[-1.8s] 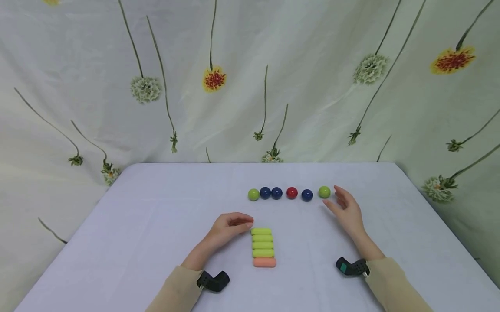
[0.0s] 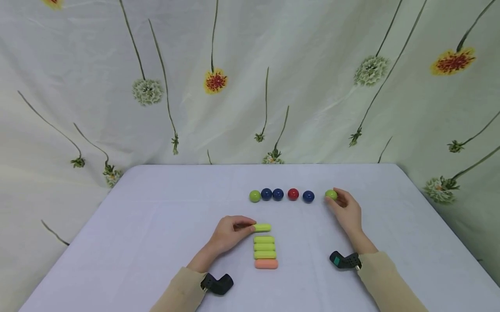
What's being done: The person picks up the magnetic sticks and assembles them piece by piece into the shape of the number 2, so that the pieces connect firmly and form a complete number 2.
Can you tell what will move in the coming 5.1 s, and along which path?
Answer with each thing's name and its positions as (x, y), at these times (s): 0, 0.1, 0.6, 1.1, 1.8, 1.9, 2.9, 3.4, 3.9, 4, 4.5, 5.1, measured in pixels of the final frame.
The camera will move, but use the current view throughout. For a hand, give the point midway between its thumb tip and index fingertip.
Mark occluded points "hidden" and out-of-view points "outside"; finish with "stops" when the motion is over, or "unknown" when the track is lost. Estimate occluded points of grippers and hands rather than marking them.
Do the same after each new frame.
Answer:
green magnetic ball: (331, 196) (331, 197) (331, 200) (326, 204) (318, 209) (317, 210) (311, 219) stops
lime green magnetic stick: (262, 228) (261, 226) (268, 220) (284, 214) (293, 219) stops
left hand: (246, 225) (246, 224) (253, 217) (268, 213) (276, 216) (277, 216) (277, 217) (278, 217) (278, 217) (278, 217) (275, 212) (250, 193)
right hand: (320, 193) (320, 195) (321, 199) (316, 202) (308, 207) (307, 208) (300, 219) stops

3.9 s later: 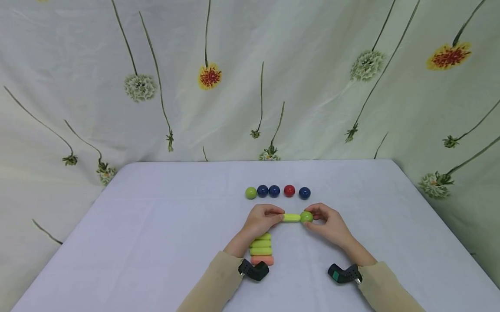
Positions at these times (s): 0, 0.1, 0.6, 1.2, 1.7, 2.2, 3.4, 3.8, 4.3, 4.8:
green magnetic ball: (251, 192) (251, 192) (251, 192) (251, 192) (251, 192) (251, 193) (251, 194) (251, 195) (252, 198) (260, 204)
left hand: (274, 214) (274, 214) (271, 209) (246, 190) (243, 191) (242, 192) (240, 194) (243, 193) (245, 197) (252, 203)

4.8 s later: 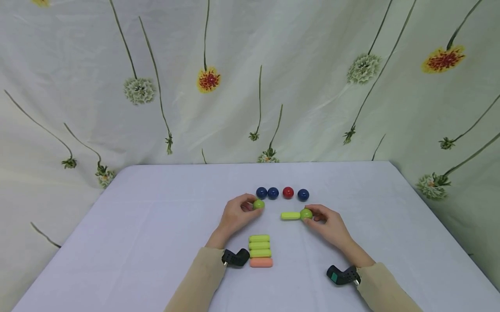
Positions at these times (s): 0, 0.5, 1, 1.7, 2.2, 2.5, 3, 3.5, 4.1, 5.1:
green magnetic ball: (259, 205) (266, 211) (270, 214) stops
left hand: (250, 205) (257, 211) (261, 213) stops

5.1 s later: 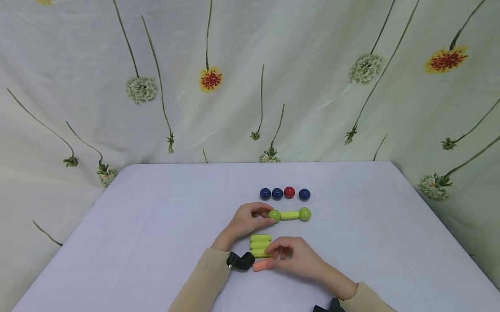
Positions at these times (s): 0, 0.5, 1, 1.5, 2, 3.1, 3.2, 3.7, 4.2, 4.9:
orange magnetic stick: (264, 264) (264, 266) (274, 261) (295, 244) (305, 235) (314, 229) (314, 229) (311, 228) stops
right hand: (257, 257) (257, 265) (266, 260) (287, 243) (296, 234) (304, 229) (304, 229) (301, 227) (299, 223) (298, 221)

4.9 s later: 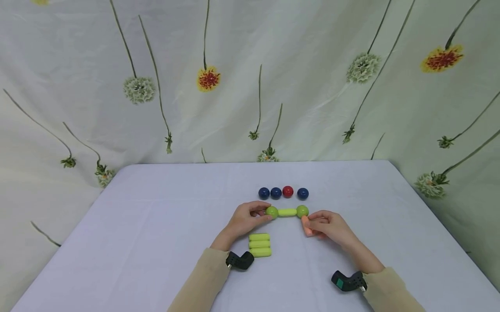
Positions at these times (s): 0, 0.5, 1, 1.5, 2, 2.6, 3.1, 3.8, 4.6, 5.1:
dark blue magnetic ball: (264, 193) (264, 193) (264, 193) (264, 193) (264, 193) (263, 193) (263, 199) (264, 196) (298, 225) (304, 237)
left hand: (262, 211) (261, 210) (261, 209) (255, 196) (256, 191) (255, 196) (256, 200) (257, 196) (291, 225) (297, 238)

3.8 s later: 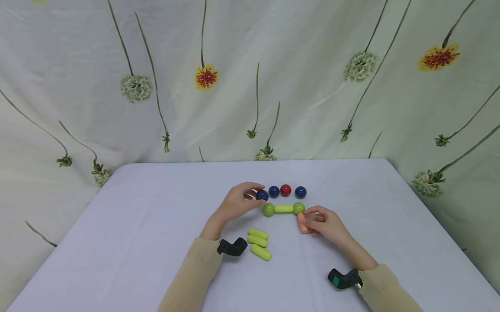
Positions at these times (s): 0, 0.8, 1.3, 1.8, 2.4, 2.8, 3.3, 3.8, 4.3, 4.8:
dark blue magnetic ball: (262, 195) (295, 223) (302, 235) (304, 236) (305, 238) (307, 239) (307, 239) (307, 239) (307, 239) (304, 235)
left hand: (255, 194) (288, 223) (295, 236) (297, 237) (297, 239) (297, 239) (290, 227) (261, 204) (254, 206) (256, 205)

